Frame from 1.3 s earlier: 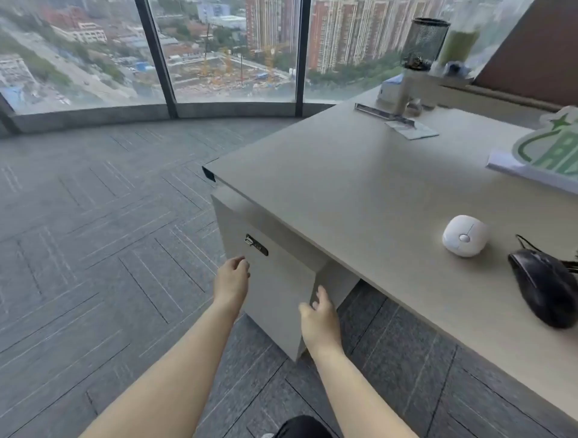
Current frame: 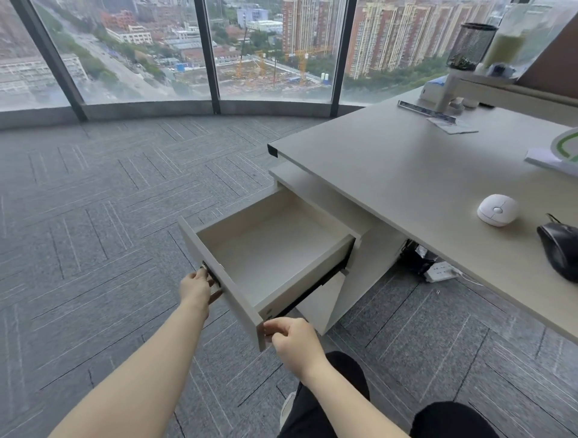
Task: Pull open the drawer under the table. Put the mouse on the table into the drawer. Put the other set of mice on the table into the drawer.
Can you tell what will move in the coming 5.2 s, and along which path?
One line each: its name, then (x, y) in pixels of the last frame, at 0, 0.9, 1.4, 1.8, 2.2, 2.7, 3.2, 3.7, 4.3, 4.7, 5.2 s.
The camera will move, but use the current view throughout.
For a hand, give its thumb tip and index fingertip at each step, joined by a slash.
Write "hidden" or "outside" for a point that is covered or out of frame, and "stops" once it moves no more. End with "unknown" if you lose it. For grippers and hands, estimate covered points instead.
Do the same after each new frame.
round white mouse: (498, 210) (498, 210) (505, 208) (384, 148) (240, 214) (261, 236) (263, 242) (264, 248) stops
black wired mouse: (562, 249) (570, 244) (548, 244) (534, 152) (328, 186) (297, 236) (302, 252) stops
black wired mouse: hidden outside outside outside outside outside outside outside outside outside (279, 170)
long flat white mouse: hidden outside outside outside outside outside outside outside outside outside (341, 209)
left hand: (204, 269)/(210, 270) (472, 209)/(463, 188) (514, 214)/(501, 191) (394, 155)/(374, 137) (251, 215)/(230, 209) (271, 235)/(251, 229) (270, 222)/(260, 217) (519, 217)/(519, 213) outside outside (287, 179)/(273, 155)
right hand: (276, 338)/(259, 329) (567, 247)/outside (549, 251)/(559, 227) (529, 160)/(559, 121) (320, 191)/(328, 164) (294, 237)/(296, 224) (306, 232)/(306, 225) outside outside outside (330, 217)/(342, 197)

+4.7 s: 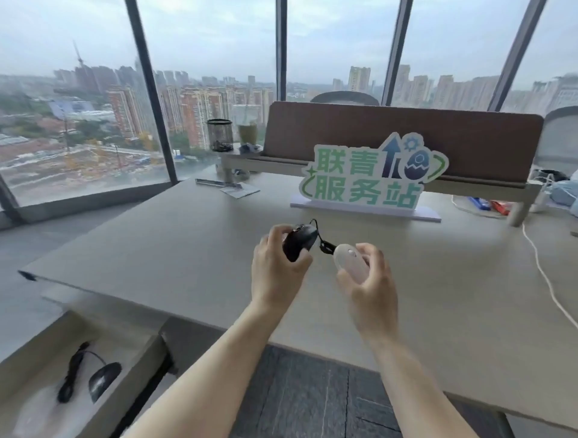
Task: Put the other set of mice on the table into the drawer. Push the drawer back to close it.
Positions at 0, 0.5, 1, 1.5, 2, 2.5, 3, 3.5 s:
beige cabinet drawer: (77, 379) (77, 379) (77, 379) (77, 379) outside (12, 424) (80, 352) (112, 328)
black wired mouse: (299, 241) outside outside outside outside outside outside hidden
long flat white mouse: (351, 263) (45, 347) (32, 423) outside outside outside outside hidden
left hand: (305, 252)/(295, 232) outside outside outside outside outside (42, 362)/(67, 356) (82, 328)/(98, 325)
right hand: (341, 270)/(355, 246) (40, 359)/(55, 328) (28, 436)/(52, 400) (39, 431)/(50, 414) outside outside (121, 384)/(159, 359) (156, 343)/(189, 327)

